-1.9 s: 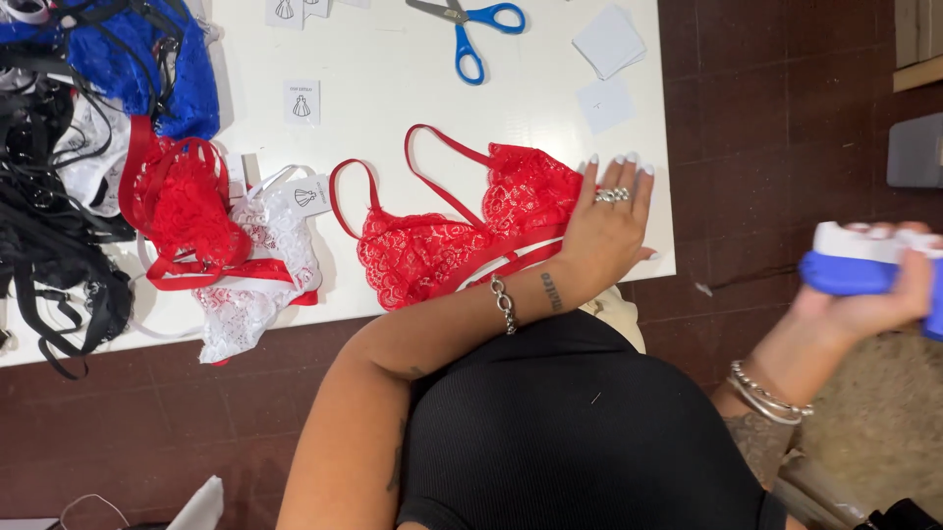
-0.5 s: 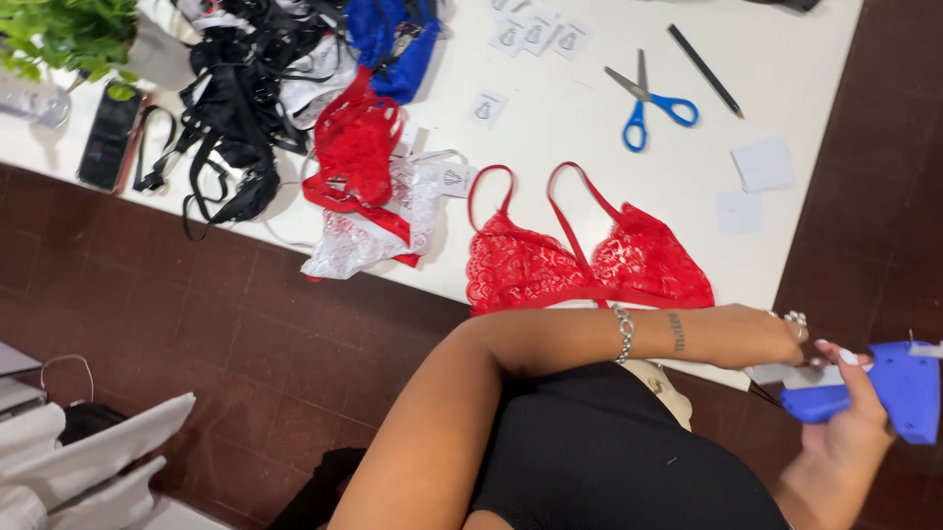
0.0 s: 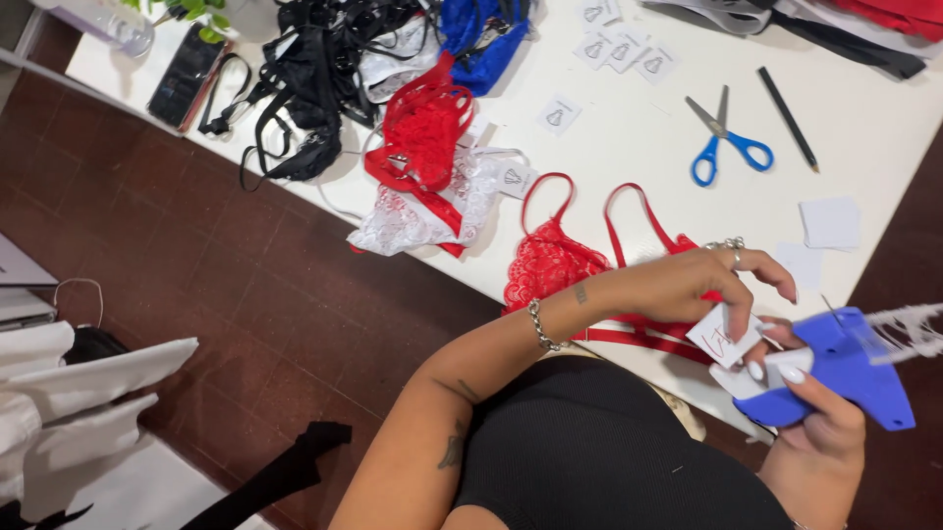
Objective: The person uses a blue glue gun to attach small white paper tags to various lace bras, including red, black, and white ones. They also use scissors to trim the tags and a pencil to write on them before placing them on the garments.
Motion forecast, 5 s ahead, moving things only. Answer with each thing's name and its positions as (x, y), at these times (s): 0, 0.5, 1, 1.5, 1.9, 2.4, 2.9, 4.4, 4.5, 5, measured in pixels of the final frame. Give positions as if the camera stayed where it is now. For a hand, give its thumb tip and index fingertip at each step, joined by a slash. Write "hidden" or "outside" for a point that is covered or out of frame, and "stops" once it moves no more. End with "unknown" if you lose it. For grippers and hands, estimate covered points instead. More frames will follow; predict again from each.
blue tagging gun: (837, 371) (789, 316) (793, 314) (780, 325) (841, 340) (831, 361) (842, 363) (771, 340) stops
red lace bra: (589, 280) (589, 280) (589, 280) (589, 280) (589, 280) (647, 290) (652, 302) (618, 274) stops
white paper tag: (722, 336) (721, 231) (742, 251) (748, 252) (810, 289) (816, 320) (825, 321) hidden hidden hidden
left hand: (698, 300)/(732, 343) (694, 256)/(708, 244) (709, 278)/(731, 263) (707, 280)/(722, 269) (646, 256)/(688, 239) (689, 287)/(685, 259) (662, 336)/(693, 286) (710, 278)/(733, 253) (713, 280)/(733, 251) (708, 294)/(753, 284)
right hand: (799, 380)/(776, 333) (746, 302)/(758, 258) (750, 317)/(776, 244) (738, 326)/(745, 315) (814, 349)/(857, 297) (841, 376)/(836, 317) (847, 380)/(837, 326) (721, 329)/(744, 347) stops

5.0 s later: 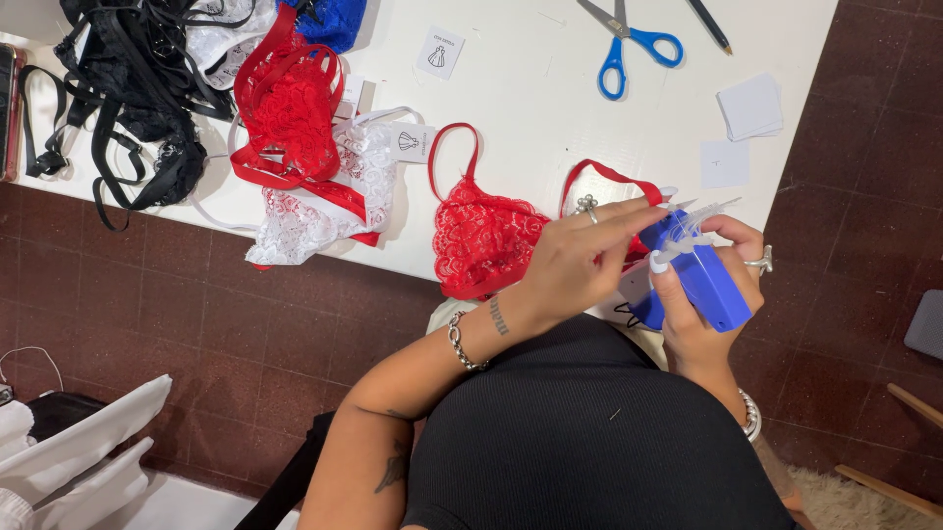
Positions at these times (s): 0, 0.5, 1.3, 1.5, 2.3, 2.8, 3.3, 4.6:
blue tagging gun: (695, 277) (692, 284) (680, 271) (792, 271) (625, 112) stops
red lace bra: (523, 243) (536, 241) (520, 242) (571, 237) (541, 229) (526, 251) (526, 244) (488, 243)
white paper tag: hidden hidden hidden (611, 192) (552, 216) (552, 216) (552, 216) hidden
left hand: (628, 229)/(668, 210) (640, 254)/(679, 223) (609, 208)/(609, 156) (584, 181)/(554, 109) (536, 262)/(532, 262) (506, 300)/(513, 291) (511, 285)/(523, 276) (414, 219)/(457, 201)
right hand: (651, 259)/(679, 270) (654, 255)/(661, 239) (639, 264)/(625, 261) (739, 241)/(716, 244) (606, 207)/(615, 194) (611, 269)/(602, 274) (591, 276)/(585, 264) (571, 232)/(551, 190)

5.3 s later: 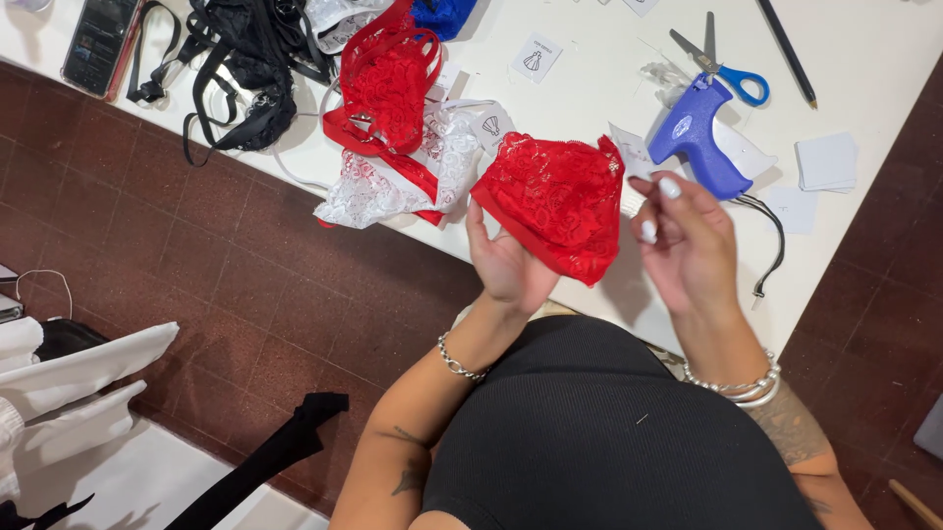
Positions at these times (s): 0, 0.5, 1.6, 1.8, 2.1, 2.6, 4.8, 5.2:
blue tagging gun: (697, 134) (697, 134) (697, 134) (697, 134) (697, 134) (697, 134) (704, 56) (606, 20)
red lace bra: (557, 203) (538, 174) outside outside outside outside hidden hidden
white paper tag: (631, 152) (595, 160) outside outside outside outside hidden hidden
left hand: (473, 198)/(544, 163) (583, 191)/(559, 178) outside outside outside outside (251, 166)/(237, 142) (358, 154)/(351, 122)
right hand: (662, 192)/(657, 177) (589, 256)/(593, 200) outside outside outside outside (671, 112)/(712, 74) (492, 171)/(512, 138)

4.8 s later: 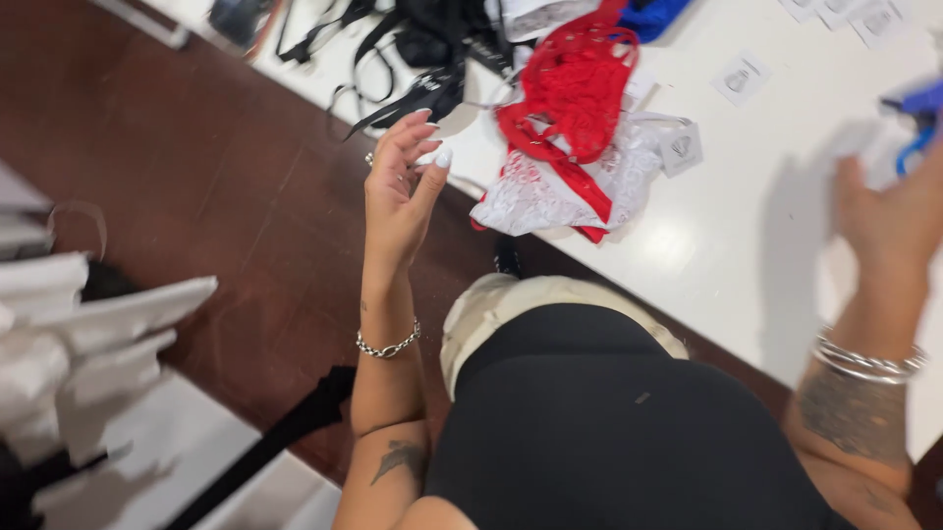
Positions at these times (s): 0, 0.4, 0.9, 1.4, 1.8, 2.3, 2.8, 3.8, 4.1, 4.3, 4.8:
blue tagging gun: (921, 103) (917, 61) stops
red strappy lace garment: (575, 88) (575, 88) (550, 59) (553, 65) (553, 46) (553, 46) (553, 46) (494, 86) (572, 175) (586, 171) (585, 31)
white lace bra: (575, 188) (575, 188) (564, 180) (567, 182) (594, 151) (559, 142) (588, 146) (586, 134) (620, 106) (620, 106) (582, 170)
left hand: (444, 162)/(433, 135) (527, 158)/(533, 124) (476, 54)/(470, 71) (480, 78)/(484, 75) (562, 191)/(563, 184) (585, 225)/(588, 210) (528, 185)/(529, 177) (468, 94)/(466, 80) (592, 195)/(590, 166) (565, 174)/(566, 147) (546, 236)/(542, 204)
right hand: (853, 154)/(917, 122) (676, 198)/(716, 168) (643, 214)/(640, 230) (643, 220)/(641, 242) (652, 204)/(651, 238) (587, 112)/(600, 93) (529, 120)/(535, 85) (540, 170)/(546, 149) (556, 179)/(568, 145) (590, 155)/(599, 147) (630, 55)/outside

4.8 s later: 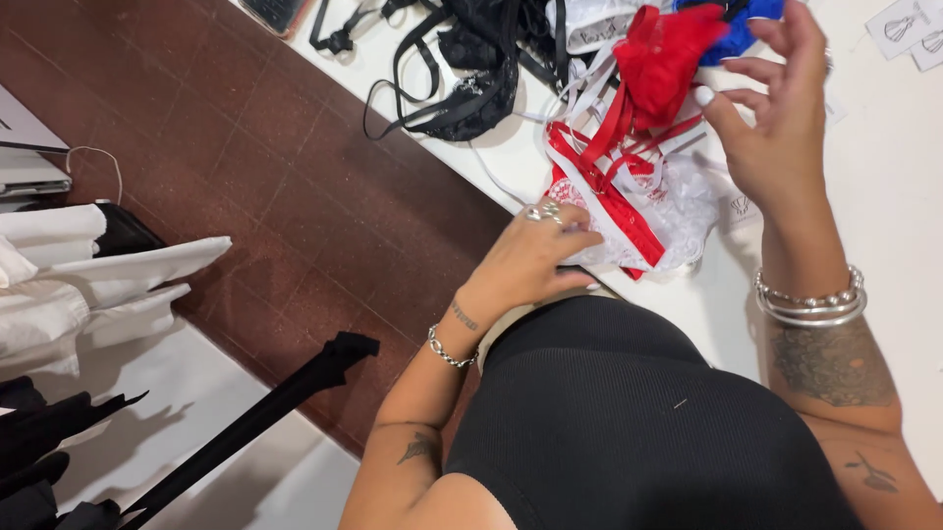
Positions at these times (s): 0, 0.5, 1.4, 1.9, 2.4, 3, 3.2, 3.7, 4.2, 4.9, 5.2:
white lace bra: (641, 218) (662, 210) (647, 205) (644, 207) (601, 222) stops
black lace bra with tag: (479, 29) (479, 29) (479, 29) (479, 29) (479, 29) outside outside (474, 2) outside outside (589, 28)
left hand: (592, 278)/(591, 242) (605, 229)/(606, 221) (608, 229)/(619, 218) (611, 229)/(617, 221) (518, 153)/(511, 149) (478, 174)/(481, 161) (486, 159)/(471, 163) (443, 48)/(422, 28) (521, 123)/(535, 120) (514, 113)/(506, 84) (485, 88)/(479, 73)
right hand: (713, 102)/(782, 13) (692, 262)/(699, 238) (646, 265)/(646, 257) (695, 238)/(694, 227) (603, 157)/(600, 145) outside outside outside outside outside (682, 10)/(686, 3)

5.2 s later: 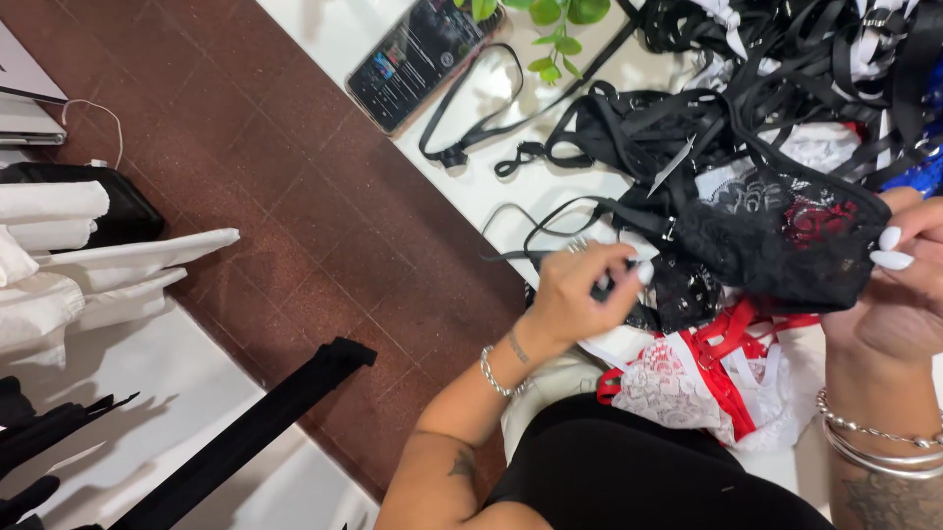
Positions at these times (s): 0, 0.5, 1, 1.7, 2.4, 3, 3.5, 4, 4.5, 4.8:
black lace bra with tag: (766, 236) (737, 252) (743, 253) (808, 151) (448, 174) (601, 23) (685, 135) stops
black lace thong: hidden hidden hidden hidden (672, 146) (855, 86) outside outside outside outside
left hand: (635, 267)/(633, 254) (626, 178)/(633, 183) (619, 181)/(624, 184) (601, 229)/(554, 160) (463, 190)/(518, 156) (680, 92)/(662, 112) outside outside outside outside
right hand: (890, 263)/(888, 247) (841, 303)/(842, 278) (845, 299)/(857, 269) outside (747, 145)/(739, 119) outside outside outside outside outside

